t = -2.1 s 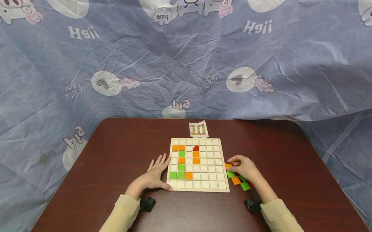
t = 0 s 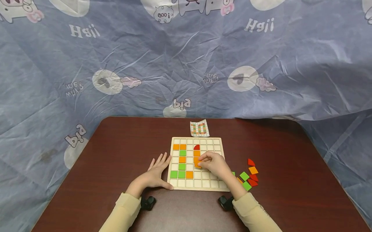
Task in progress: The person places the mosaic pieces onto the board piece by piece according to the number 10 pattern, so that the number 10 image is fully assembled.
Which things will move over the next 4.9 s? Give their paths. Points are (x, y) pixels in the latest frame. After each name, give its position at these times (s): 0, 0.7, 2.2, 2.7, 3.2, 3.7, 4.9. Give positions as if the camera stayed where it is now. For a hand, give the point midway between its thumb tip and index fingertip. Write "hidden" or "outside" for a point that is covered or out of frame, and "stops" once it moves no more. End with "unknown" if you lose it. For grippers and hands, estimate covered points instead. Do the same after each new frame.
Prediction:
red quarter-circle tile: (251, 162) (251, 162) hidden (250, 161) (251, 161) (249, 163) (216, 160)
right hand: (202, 163) (201, 166) (246, 154) (254, 161) (254, 163) (253, 165) (220, 161)

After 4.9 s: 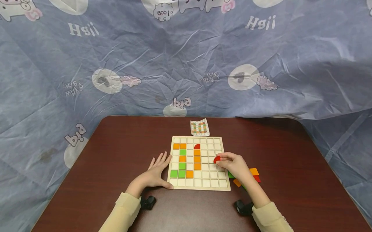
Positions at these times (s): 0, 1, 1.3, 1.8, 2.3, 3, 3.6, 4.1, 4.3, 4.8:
red quarter-circle tile: (217, 159) (197, 174) stops
green square tile: (231, 175) (231, 175) (231, 175) (231, 175) (231, 175) (232, 173) (235, 173) (227, 165) (223, 164) (211, 167)
right hand: (221, 160) (201, 174) (202, 173) (219, 162) (237, 164) (234, 176) (236, 176) (227, 167) (223, 165) (214, 168)

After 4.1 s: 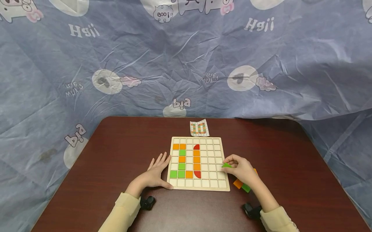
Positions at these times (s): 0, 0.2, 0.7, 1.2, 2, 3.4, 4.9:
green square tile: (227, 166) (222, 164) (210, 167) (205, 174) stops
right hand: (227, 167) (223, 165) (213, 168) (208, 175) (211, 171) (256, 179) (254, 176)

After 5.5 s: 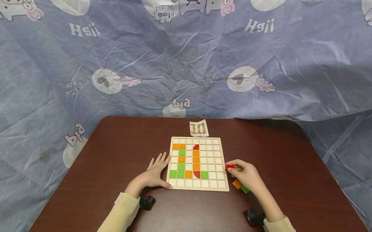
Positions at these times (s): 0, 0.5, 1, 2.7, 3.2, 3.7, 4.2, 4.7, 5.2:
red quarter-circle tile: (229, 168) (215, 173) (212, 175) stops
orange square tile: (251, 168) (251, 168) (251, 168) (249, 166) (250, 166) (251, 166) (241, 159) (223, 158) (213, 164)
right hand: (231, 168) (220, 173) (217, 174) (253, 164) (252, 167) (252, 168) (243, 160) (228, 158) (219, 164)

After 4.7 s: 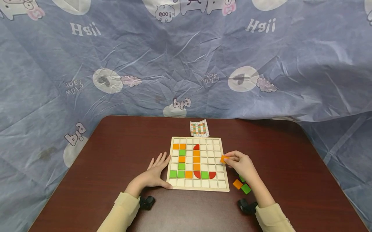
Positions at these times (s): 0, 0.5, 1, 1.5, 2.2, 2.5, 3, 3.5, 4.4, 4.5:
orange square tile: (224, 159) (214, 165) (212, 168) stops
green square tile: (242, 179) (242, 179) (242, 179) (242, 179) (242, 179) (242, 179) (244, 176) (245, 177) (223, 159) (219, 158)
right hand: (229, 158) (219, 165) (217, 167) (219, 164) (241, 166) (244, 172) (245, 178) (247, 180) (227, 159) (225, 157)

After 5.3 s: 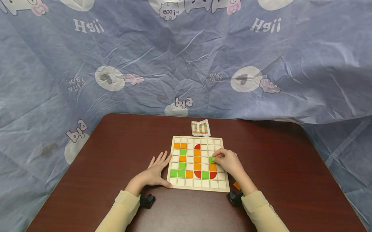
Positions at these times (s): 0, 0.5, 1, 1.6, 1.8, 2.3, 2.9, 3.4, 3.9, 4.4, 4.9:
orange square tile: (237, 186) (237, 186) (237, 186) (237, 186) (237, 186) (238, 183) (240, 183) (242, 180) (236, 168) (228, 154) (217, 149)
right hand: (217, 159) (217, 160) (225, 159) (237, 170) (238, 175) (239, 184) (240, 185) (241, 183) (237, 169) (229, 154) (220, 148)

